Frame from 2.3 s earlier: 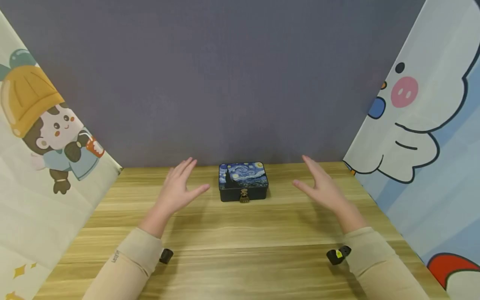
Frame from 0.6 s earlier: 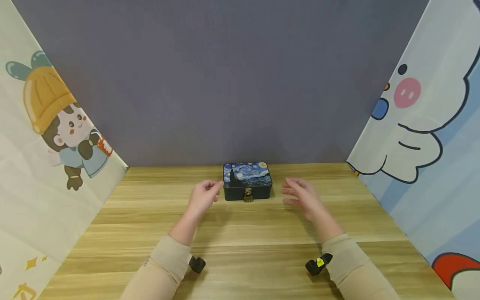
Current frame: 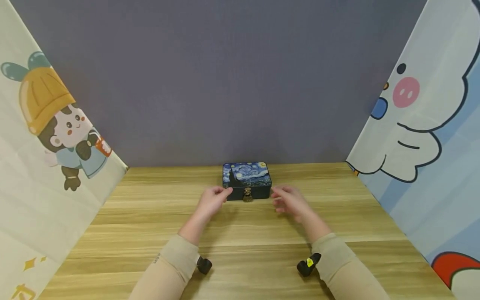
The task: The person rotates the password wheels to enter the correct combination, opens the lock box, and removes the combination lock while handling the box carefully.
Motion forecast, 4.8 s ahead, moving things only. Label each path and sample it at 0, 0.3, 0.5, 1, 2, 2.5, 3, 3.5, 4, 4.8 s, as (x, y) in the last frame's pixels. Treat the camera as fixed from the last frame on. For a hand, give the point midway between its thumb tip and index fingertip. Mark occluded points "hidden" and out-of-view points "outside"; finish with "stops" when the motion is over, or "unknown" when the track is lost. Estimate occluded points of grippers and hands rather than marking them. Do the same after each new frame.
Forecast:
left hand: (231, 193) (236, 194) (238, 196) (241, 200) (243, 200) (245, 203) stops
right hand: (275, 191) (268, 193) (265, 195) (262, 198) (255, 202) (254, 203) (254, 203) (253, 204) (254, 204) (258, 200)

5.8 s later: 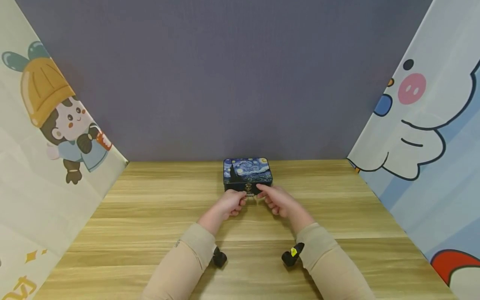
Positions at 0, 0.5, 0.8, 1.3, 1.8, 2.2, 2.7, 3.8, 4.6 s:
right hand: (259, 192) (253, 197) stops

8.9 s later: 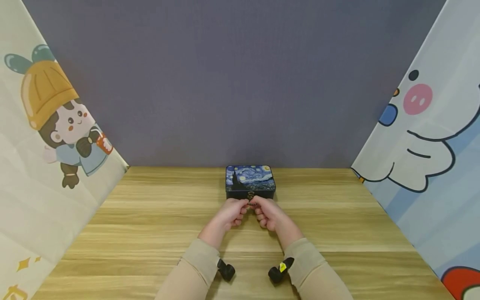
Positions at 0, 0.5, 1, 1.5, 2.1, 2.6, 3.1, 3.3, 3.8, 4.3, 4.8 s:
right hand: (253, 207) (253, 205) (259, 199) unknown

